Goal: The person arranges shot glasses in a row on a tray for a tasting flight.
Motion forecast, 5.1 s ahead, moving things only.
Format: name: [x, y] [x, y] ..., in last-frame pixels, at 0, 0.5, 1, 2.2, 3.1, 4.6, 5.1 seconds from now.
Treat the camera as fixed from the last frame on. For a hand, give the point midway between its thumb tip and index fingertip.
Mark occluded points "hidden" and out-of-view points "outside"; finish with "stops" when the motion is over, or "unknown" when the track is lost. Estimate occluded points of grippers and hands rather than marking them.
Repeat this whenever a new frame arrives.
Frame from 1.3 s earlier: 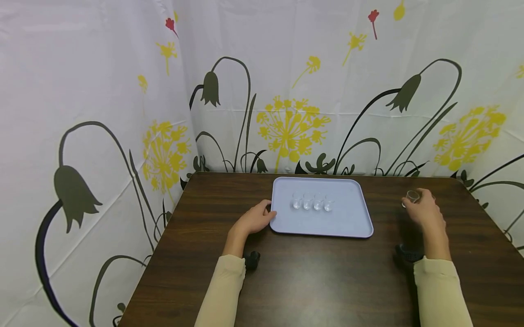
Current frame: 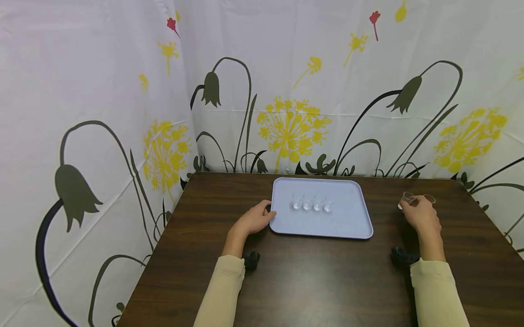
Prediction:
clear shot glass: [405, 200] [400, 201] [389, 195] [361, 195] [339, 202] stops
right hand: [396, 199] [390, 198] [377, 192] [345, 196] [324, 201] stops

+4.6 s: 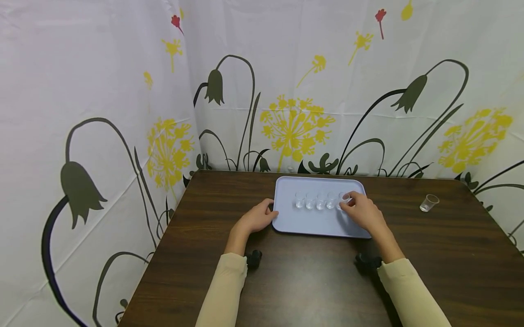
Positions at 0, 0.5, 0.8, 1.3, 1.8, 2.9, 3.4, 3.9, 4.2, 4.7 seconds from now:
right hand: [331, 201] [330, 202] [333, 203] [353, 193] [401, 183] [421, 201] stops

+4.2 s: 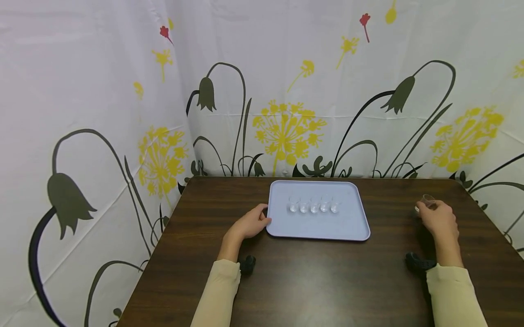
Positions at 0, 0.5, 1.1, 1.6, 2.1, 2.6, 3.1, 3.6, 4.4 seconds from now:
clear shot glass: [424, 203] [425, 201] [420, 195] [413, 192] [404, 189] [391, 189] [377, 193] [365, 197] [352, 205]
right hand: [413, 202] [413, 201] [407, 197] [398, 193] [388, 191] [377, 191] [363, 195] [352, 202] [338, 207]

